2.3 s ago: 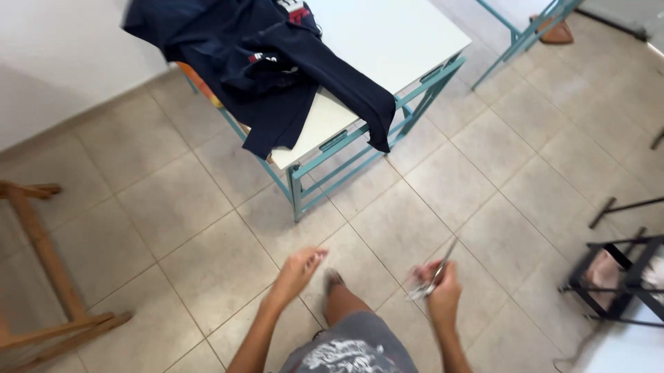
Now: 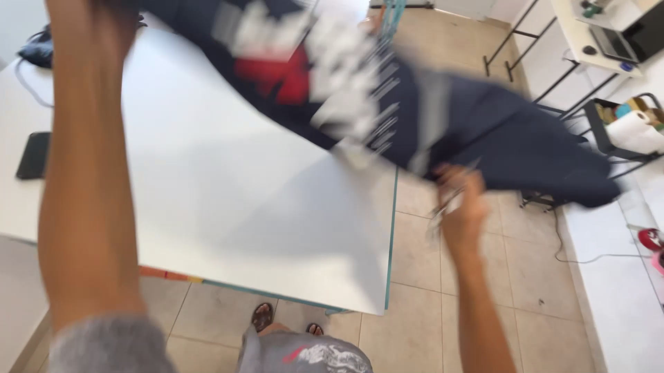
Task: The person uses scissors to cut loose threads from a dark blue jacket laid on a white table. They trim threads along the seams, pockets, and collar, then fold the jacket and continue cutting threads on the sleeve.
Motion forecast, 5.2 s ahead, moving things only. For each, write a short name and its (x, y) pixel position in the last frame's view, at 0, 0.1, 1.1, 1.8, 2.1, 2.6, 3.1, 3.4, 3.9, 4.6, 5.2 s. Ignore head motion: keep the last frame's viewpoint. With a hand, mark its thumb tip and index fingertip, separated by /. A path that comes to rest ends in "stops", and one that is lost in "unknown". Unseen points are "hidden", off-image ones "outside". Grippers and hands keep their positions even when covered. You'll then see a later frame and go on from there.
silver scissors: (448, 201) (397, 242) (301, 131) (161, 151) (168, 152) (164, 144) (157, 146) (155, 135) (144, 137) (267, 139) (243, 99)
dark blue jacket: (363, 98) (319, 146) (280, 203) (257, 172) (254, 172) (250, 171) (250, 169) (251, 168) (251, 166) (241, 186) (247, 188)
right hand: (437, 188)/(444, 188) (396, 226)/(397, 223) (295, 132)/(301, 126) (171, 174)/(173, 157) (180, 170)/(183, 158) (173, 162)/(179, 151) (170, 150)/(175, 144) (153, 144)/(155, 134) (136, 147)/(134, 136) (264, 147)/(274, 133) (259, 108)/(251, 102)

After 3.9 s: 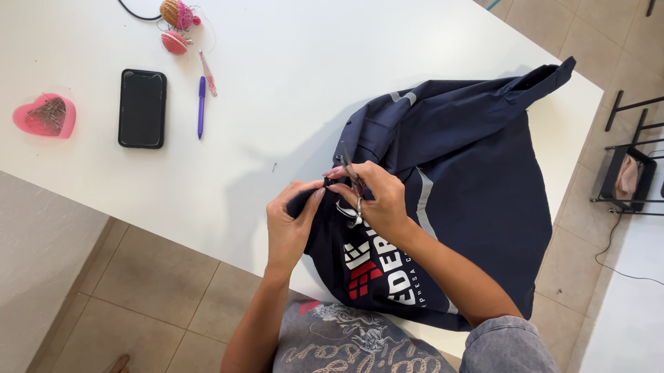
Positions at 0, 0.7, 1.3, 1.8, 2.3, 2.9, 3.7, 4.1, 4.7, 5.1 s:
silver scissors: (354, 186) (472, 175) (420, 56) (365, 56) stops
dark blue jacket: (431, 197) (394, 198) (378, 198) (392, 197) (407, 195) (408, 207) (488, 261) (516, 273) (540, 278) (536, 282)
left hand: (322, 191)/(328, 186) (250, 193)/(243, 183) (264, 216)/(250, 213) unknown
right hand: (328, 183)/(333, 175) (451, 172)/(475, 158) (430, 76)/(420, 60) (522, 66)/(586, 59) (525, 217)/(541, 206) (438, 304)/(448, 290) outside outside outside outside

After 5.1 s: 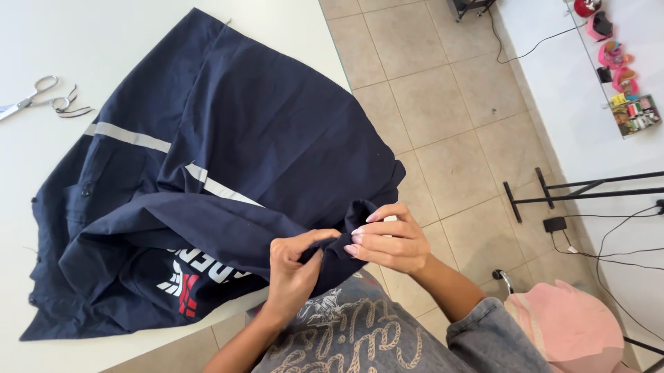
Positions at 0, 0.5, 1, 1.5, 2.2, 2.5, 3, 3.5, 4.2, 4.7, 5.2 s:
dark blue jacket: (213, 186) (214, 186) (217, 188) (220, 189) (204, 199) (189, 199) (187, 197) (173, 202) (156, 236) (145, 236) (82, 246)
left hand: (320, 248)/(341, 240) (317, 256)/(340, 248) (322, 253)/(338, 242) (224, 212)/(236, 219) (238, 217)/(223, 234) (158, 258)/(181, 245) (203, 250)/(209, 236) (212, 270)/(207, 258) (165, 367)/(147, 323) (124, 311)/(107, 299) outside
right hand: (346, 238)/(351, 246) (346, 261)/(351, 244) (345, 248)/(349, 245) (395, 194)/(386, 198) (343, 164)/(366, 147) (308, 242)/(307, 244) (261, 306)/(252, 303) (228, 297)/(216, 287) (185, 235)/(188, 231) (133, 162)/(122, 176) (120, 159)/(79, 169)

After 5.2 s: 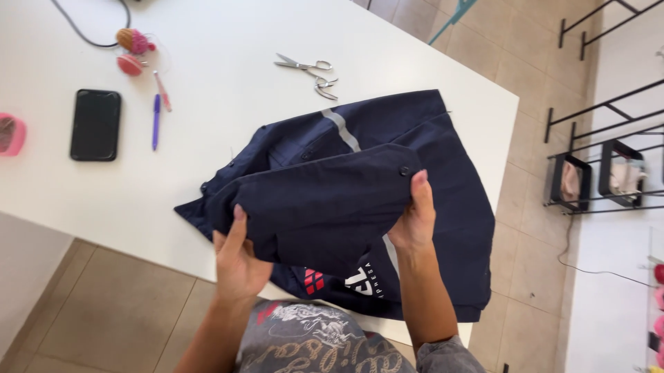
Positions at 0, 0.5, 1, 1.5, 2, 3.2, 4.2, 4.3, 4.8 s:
dark blue jacket: (353, 202) (348, 200) (349, 200) (355, 199) (359, 200) (362, 198) (355, 198) (353, 200) (335, 203)
left hand: (239, 213)/(240, 188) (262, 234)/(243, 190) (295, 214)/(310, 195) (320, 209)/(303, 214) (316, 224)/(310, 213) (321, 249)/(315, 225) (275, 185)/(288, 190) (262, 189)/(269, 191) (231, 254)/(237, 254)
right hand: (422, 172)/(394, 158) (362, 205)/(362, 173) (336, 212)/(337, 195) (330, 212)/(334, 205) (324, 217)/(328, 211) (357, 199)/(362, 193) (319, 276)/(320, 284) (297, 276)/(294, 280) (252, 268)/(246, 256)

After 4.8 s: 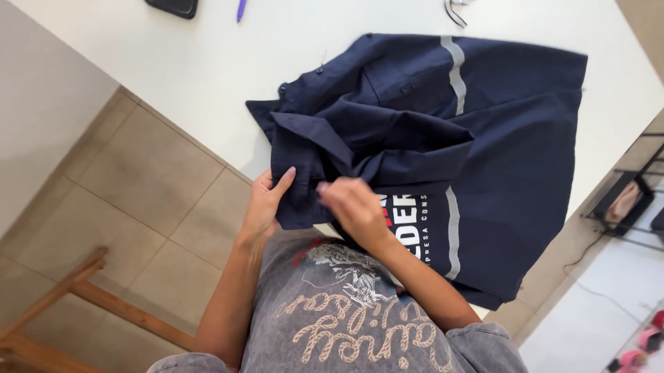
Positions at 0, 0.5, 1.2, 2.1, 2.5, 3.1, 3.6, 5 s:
silver scissors: (452, 8) (452, 8) (452, 8) (384, 13) (310, 213) (307, 223) (302, 171) outside
dark blue jacket: (425, 155) (422, 157) (431, 147) (402, 137) (407, 148) (438, 173) (433, 161) (428, 157)
long dark thread: hidden hidden hidden (274, 145) (275, 162) (277, 188) hidden hidden
left hand: (294, 170)/(298, 171) (285, 160)/(298, 171) (318, 162)/(321, 160) (262, 149)/(268, 151) (256, 164)/(263, 165) (267, 190)/(272, 190) (223, 113)/(224, 119) (306, 167)/(297, 111)
right hand: (321, 198)/(320, 184) (340, 169)/(340, 166) (326, 135)/(325, 134) (384, 39)/(394, 25) (342, 219)/(309, 211) (306, 235)/(292, 221) (293, 194)/(296, 176) (463, 180)/(485, 161)

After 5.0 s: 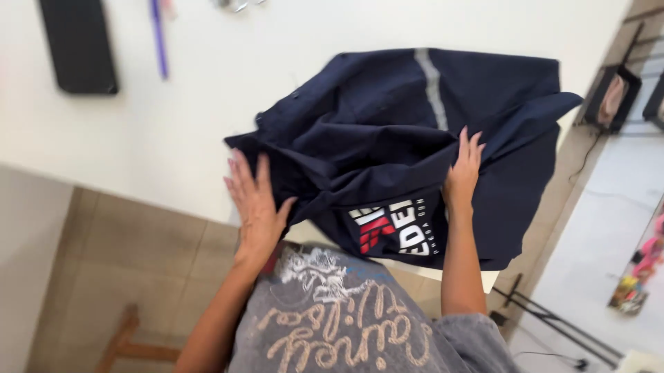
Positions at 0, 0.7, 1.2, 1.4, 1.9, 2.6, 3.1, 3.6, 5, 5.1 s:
dark blue jacket: (405, 155) (529, 158) (447, 130) (453, 114) (505, 130) (547, 180) (581, 198) (572, 184) (578, 188) (585, 187)
left hand: (292, 199)/(263, 153) (207, 187)/(192, 170) (192, 159)/(156, 125) (228, 207)/(211, 132) (326, 197)/(325, 195) (391, 235)/(385, 195) (390, 233)/(405, 214) (390, 227)/(402, 226) (376, 270)/(350, 268) (372, 268)/(343, 267)

